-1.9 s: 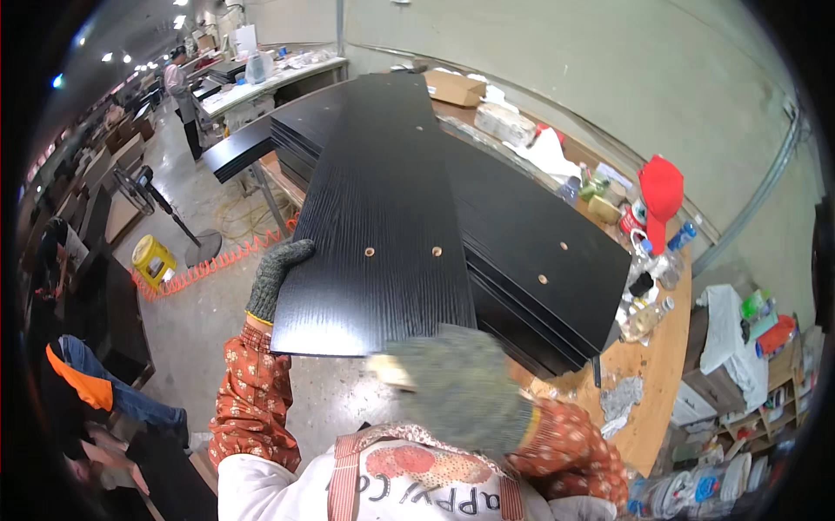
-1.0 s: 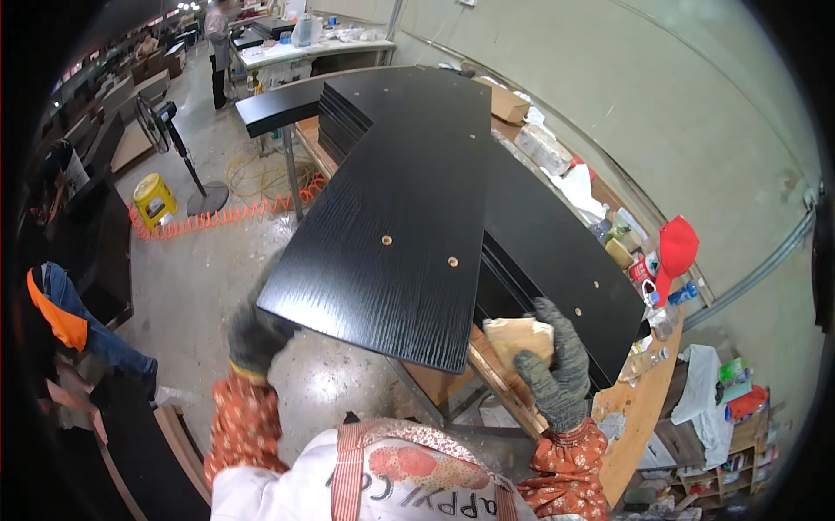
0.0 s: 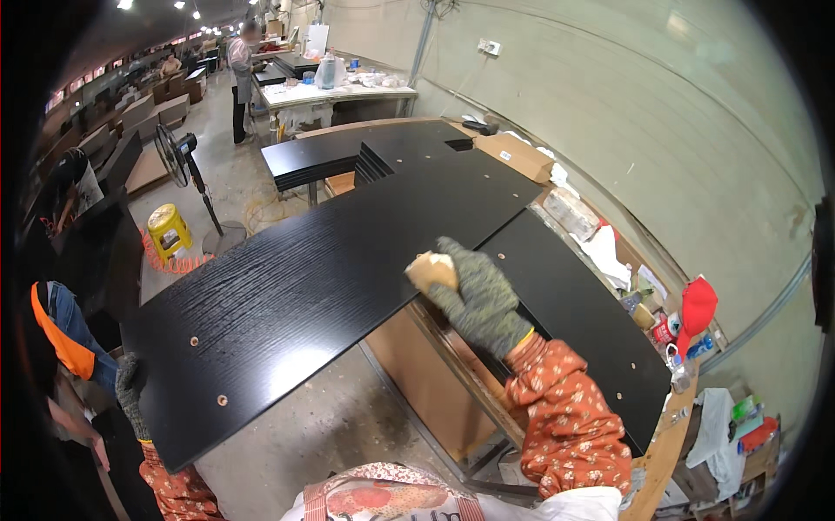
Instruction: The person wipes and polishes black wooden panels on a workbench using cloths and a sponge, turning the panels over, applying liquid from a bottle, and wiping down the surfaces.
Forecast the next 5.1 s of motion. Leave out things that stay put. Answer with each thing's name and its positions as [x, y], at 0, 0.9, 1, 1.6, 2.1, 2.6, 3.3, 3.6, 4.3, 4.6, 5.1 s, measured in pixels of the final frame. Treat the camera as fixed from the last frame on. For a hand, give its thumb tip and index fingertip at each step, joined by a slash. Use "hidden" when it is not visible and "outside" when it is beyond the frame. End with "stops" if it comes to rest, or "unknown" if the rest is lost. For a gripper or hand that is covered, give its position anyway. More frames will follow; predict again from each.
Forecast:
black wooden panel: [359, 241] [381, 185] [383, 208] [401, 168] [468, 212] [462, 220] [499, 228] [498, 230] [498, 212] [496, 220] [456, 211]
yellow sponge: [432, 272] [491, 198] [488, 195] [491, 206] [421, 216] [469, 278] [613, 431] [604, 444] [549, 437] [527, 433] [553, 389]
left hand: [132, 373]/[140, 341] [158, 241]/[156, 222] [242, 253]/[232, 214] [304, 171]/[326, 159] [362, 183]/[387, 175] [358, 172]/[385, 168] [464, 268]/[500, 277] [456, 268]/[490, 277] [480, 307]/[514, 308] [486, 345]/[520, 352] [370, 320]/[408, 312]
right hand: [432, 289]/[446, 241] [494, 188]/[497, 185] [488, 186]/[492, 182] [492, 193]/[495, 196] [418, 222]/[433, 202] [458, 288]/[488, 264] [608, 433]/[641, 420] [595, 448]/[631, 437] [535, 440]/[577, 422] [526, 445]/[561, 402] [552, 398]/[580, 362]

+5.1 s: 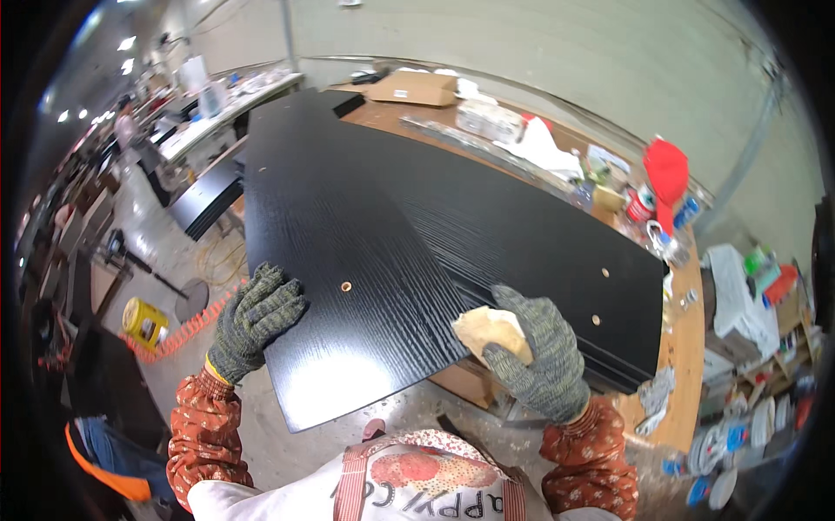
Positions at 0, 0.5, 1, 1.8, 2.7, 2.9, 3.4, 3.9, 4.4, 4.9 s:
black wooden panel: [311, 182] [279, 169] [200, 185] [161, 160] [203, 127] [206, 129] [221, 130] [219, 131] [223, 133] [231, 130]
yellow sponge: [492, 333] [584, 229] [574, 246] stops
left hand: [279, 329]/[304, 306] [229, 329]/[261, 309] [214, 341]/[227, 300] [148, 255]/[162, 239] [168, 183]/[183, 178] [172, 183]/[186, 178] [183, 184]/[196, 180] [181, 184]/[192, 182] [190, 195]/[195, 182] [215, 176]/[225, 161]
right hand: [490, 348]/[507, 294] [577, 256]/[592, 208] [357, 306]/[387, 257] [178, 203]/[188, 193] [199, 181]/[212, 178] [200, 187]/[214, 181] [212, 189]/[232, 190] [212, 190]/[231, 189] [211, 196]/[229, 187] [208, 201]/[230, 191]

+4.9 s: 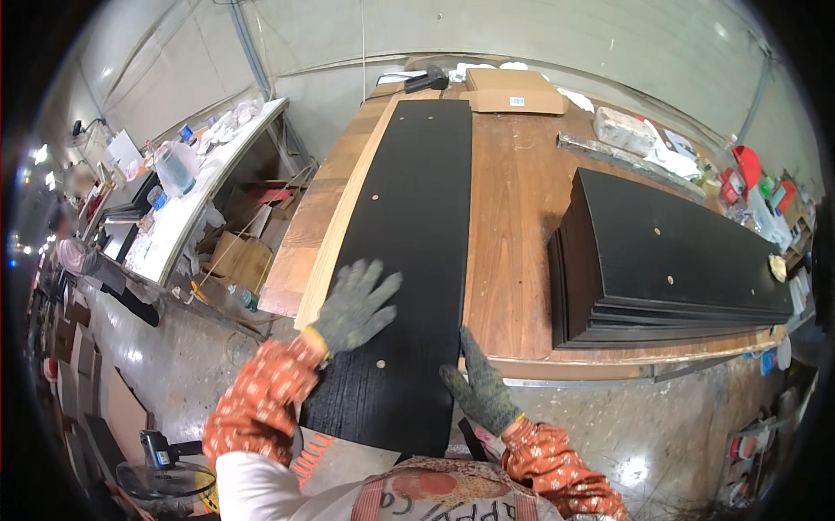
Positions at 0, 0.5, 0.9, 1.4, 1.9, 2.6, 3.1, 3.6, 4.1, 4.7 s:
black wooden panel: [415, 208] [416, 205] [415, 205] [412, 207] [401, 195] [402, 191] [405, 199] [391, 185] stops
left hand: [389, 313]/[392, 274] [441, 267]/[438, 259] [449, 268]/[439, 268] [451, 268]/[440, 275] [451, 198]/[446, 204] [445, 194]/[441, 200] [461, 192]/[451, 181] [694, 393]/[699, 376] [757, 398]/[758, 387] [771, 365]/[770, 357]
right hand: [443, 372]/[473, 330] [495, 351]/[502, 320] [440, 334]/[466, 285] [437, 335]/[466, 288] [438, 337]/[464, 288] [440, 337]/[465, 284] [469, 357]/[478, 316] [713, 409]/[714, 378] unknown

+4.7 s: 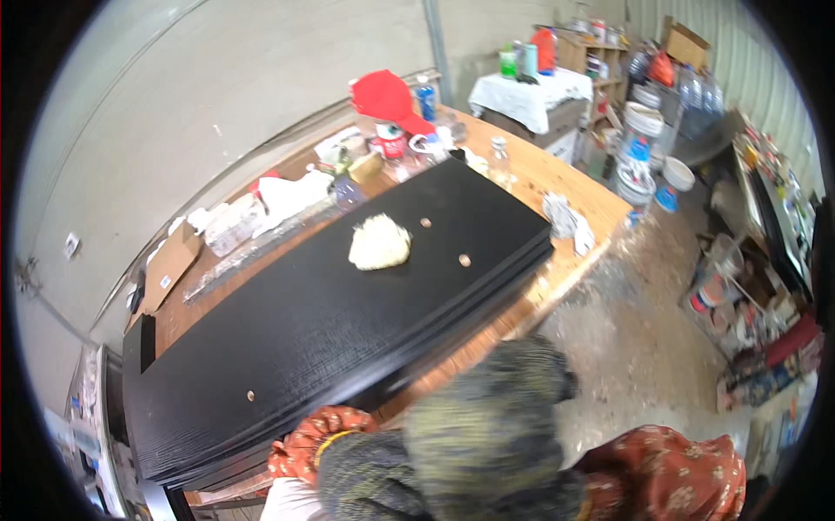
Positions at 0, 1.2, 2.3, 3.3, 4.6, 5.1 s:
white cloth rag: [568, 221] [549, 214] [504, 48] outside [153, 398] [157, 414]
clear bottle with white cap and yellowish liquid: [500, 163] [500, 163] [478, 90] outside [167, 504] [163, 505]
left hand: [419, 457]/[424, 434] [542, 283]/[525, 262] [507, 384]/[452, 360] outside [161, 500]/[158, 494] [156, 502]/[153, 495]
right hand: [593, 387]/[570, 347] [547, 221]/[547, 197] [507, 77]/[493, 55] outside [145, 411]/[144, 401] [152, 430]/[150, 419]

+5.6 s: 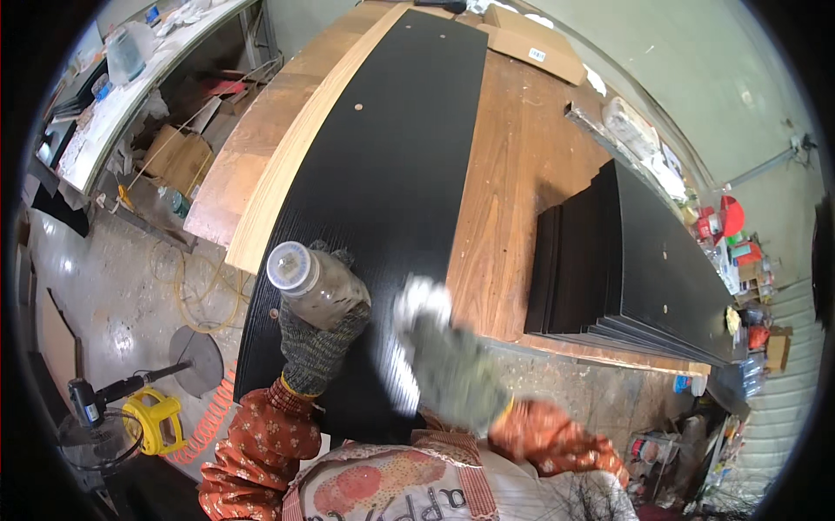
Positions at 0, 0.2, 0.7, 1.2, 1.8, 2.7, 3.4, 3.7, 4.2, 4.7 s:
yellow sponge: [732, 319] [732, 319] [732, 319] [732, 319] [732, 319] [732, 319] [738, 328] [746, 306] [743, 323] [743, 323]
white cloth rag: [417, 313] [442, 270] [417, 346] [699, 304] [735, 308] [734, 330] stops
clear bottle with white cap and yellowish liquid: [317, 287] [327, 289] [319, 280] [376, 168] [710, 223] [736, 259] [723, 254] [719, 269] [731, 299] [766, 336]
left hand: [365, 311]/[325, 268] [365, 311]/[343, 261] [378, 310]/[330, 253] [503, 252]/[469, 178] [736, 300]/[734, 251] [756, 319]/[757, 286] [747, 312]/[747, 280] [744, 322]/[743, 288] [746, 333]/[744, 310] [747, 324]/[758, 308]
right hand: [425, 353]/[422, 325] [438, 327]/[430, 294] [429, 399]/[416, 374] [677, 334]/[688, 307] [725, 327]/[734, 311] [737, 398]/[746, 384] [740, 344]/[752, 327] [747, 317]/[750, 309] [752, 311]/[755, 292] [756, 326]/[763, 317]

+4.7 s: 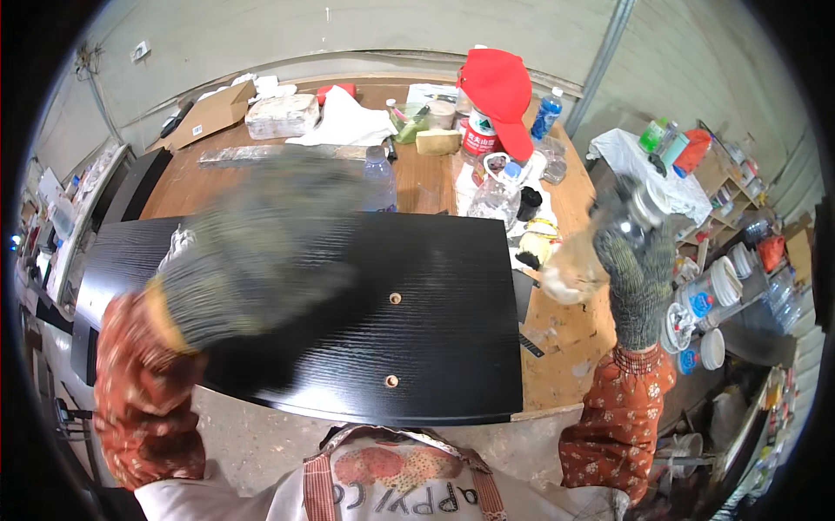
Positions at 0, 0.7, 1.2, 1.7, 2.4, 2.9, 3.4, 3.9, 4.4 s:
white cloth rag: [179, 247] [433, 296] [131, 275] [146, 310] [87, 328] [125, 279] [315, 257] [99, 244] [99, 214]
clear bottle with white cap and yellowish liquid: [600, 247] [568, 309] [580, 316] [580, 316] [580, 316] hidden hidden hidden hidden
left hand: [300, 274]/[317, 186] [424, 297]/[452, 269] [155, 264]/[150, 221] [139, 332]/[126, 314] [95, 328]/[89, 329] [102, 335]/[97, 309] [117, 348]/[114, 328] stops
right hand: [590, 232]/[618, 184] [586, 286]/[622, 263] [634, 335]/[666, 310] [439, 352]/[416, 302] [434, 353]/[406, 307] [171, 342]/[159, 301] [346, 264]/[353, 237] [129, 229]/[127, 218] [118, 202]/[117, 193]

